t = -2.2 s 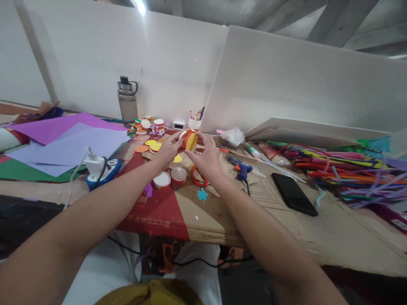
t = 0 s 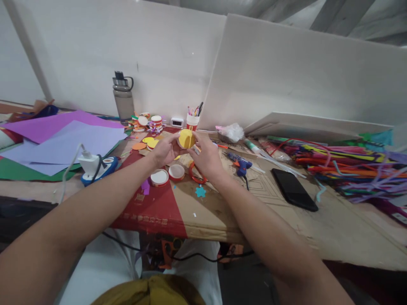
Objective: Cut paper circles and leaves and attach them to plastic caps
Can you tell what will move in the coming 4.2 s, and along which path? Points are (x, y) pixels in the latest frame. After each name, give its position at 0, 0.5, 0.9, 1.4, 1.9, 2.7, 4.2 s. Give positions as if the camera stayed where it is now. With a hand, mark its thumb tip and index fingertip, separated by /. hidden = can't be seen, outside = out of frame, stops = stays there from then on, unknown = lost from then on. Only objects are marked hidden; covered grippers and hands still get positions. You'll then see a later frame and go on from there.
left hand: (181, 135)/(190, 134) (178, 131)/(188, 133) (177, 127)/(188, 131) (190, 137)/(191, 126) (190, 139)/(193, 126) (191, 147)/(194, 127) (190, 148)/(192, 125)

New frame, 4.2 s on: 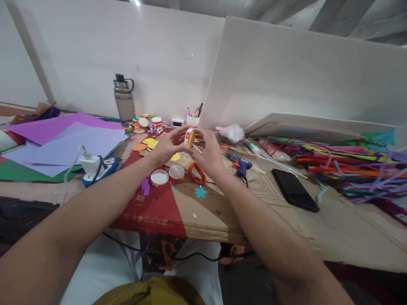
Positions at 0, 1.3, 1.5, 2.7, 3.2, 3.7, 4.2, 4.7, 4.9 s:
red and white cap with orange paper top: (188, 137) (188, 139) (188, 141) (187, 139) (186, 140) (184, 141) (176, 155) (174, 158) (174, 158)
left hand: (190, 149)/(192, 126) (190, 149)/(193, 129) (190, 149)/(194, 129) (189, 149)/(193, 130) (188, 150)/(192, 133) (184, 143)/(189, 131) (180, 145)/(181, 140) (186, 131)/(187, 141) (186, 131)/(189, 140)
right hand: (184, 146)/(191, 130) (188, 150)/(191, 134) (189, 150)/(189, 133) (184, 147)/(192, 133) (184, 149)/(191, 136) (184, 150)/(193, 135) (187, 151)/(192, 136) (191, 154)/(184, 139) (192, 147)/(184, 138)

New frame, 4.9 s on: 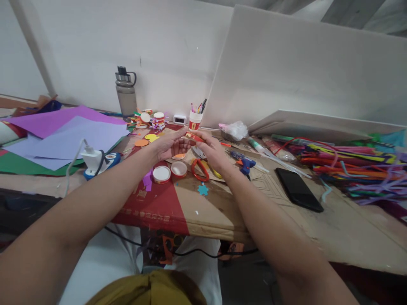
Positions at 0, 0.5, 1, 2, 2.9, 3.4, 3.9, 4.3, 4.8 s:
yellow layered paper disc: (193, 138) (193, 140) (184, 132) (169, 129) (166, 123) (169, 125) stops
scissors with red and yellow handles: (201, 161) (201, 161) (201, 161) (200, 156) (179, 143) (180, 147) stops
left hand: (189, 126)/(192, 135) (188, 126)/(198, 136) (178, 118)/(189, 128) (165, 113)/(174, 122) (157, 109)/(171, 117) (165, 111)/(176, 117) stops
right hand: (195, 144)/(187, 133) (199, 134)/(189, 132) (198, 136)/(196, 131) (200, 168)/(203, 163) (181, 152)/(187, 152) (181, 153)/(189, 160) stops

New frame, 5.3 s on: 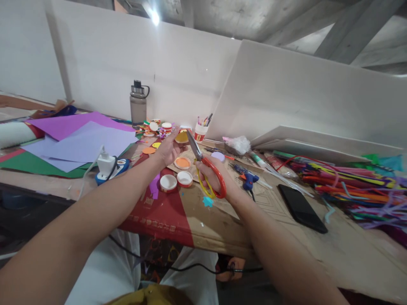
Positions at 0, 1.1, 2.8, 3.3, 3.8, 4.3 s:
left hand: (179, 124)/(188, 131) (181, 126)/(187, 133) (186, 132)/(188, 135) (179, 125)/(182, 134) (185, 129)/(182, 134) (183, 129)/(180, 133)
right hand: (193, 163)/(197, 167) (189, 165)/(196, 169) (191, 165)/(195, 169) (192, 162)/(193, 162) (204, 161)/(201, 154) (207, 163)/(202, 154)

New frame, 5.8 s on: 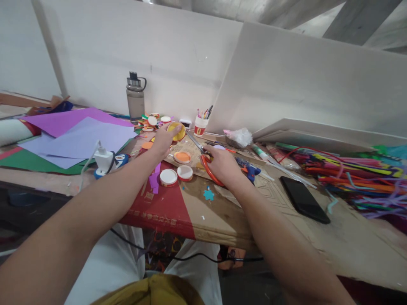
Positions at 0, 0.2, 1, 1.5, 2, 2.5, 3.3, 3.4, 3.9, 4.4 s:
left hand: (181, 126)/(180, 125) (181, 126)/(180, 126) (185, 129)/(183, 126) stops

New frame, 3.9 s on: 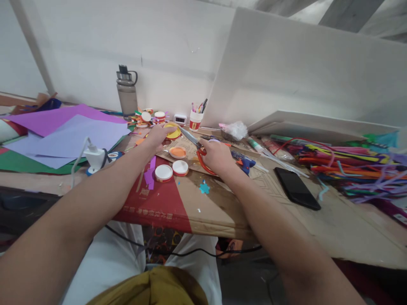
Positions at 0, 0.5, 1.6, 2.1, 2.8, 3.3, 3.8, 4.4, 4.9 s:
right hand: (206, 151)/(199, 144) (206, 150)/(201, 144) (205, 148)/(199, 137) (207, 147)/(200, 136) (206, 148)/(199, 137) stops

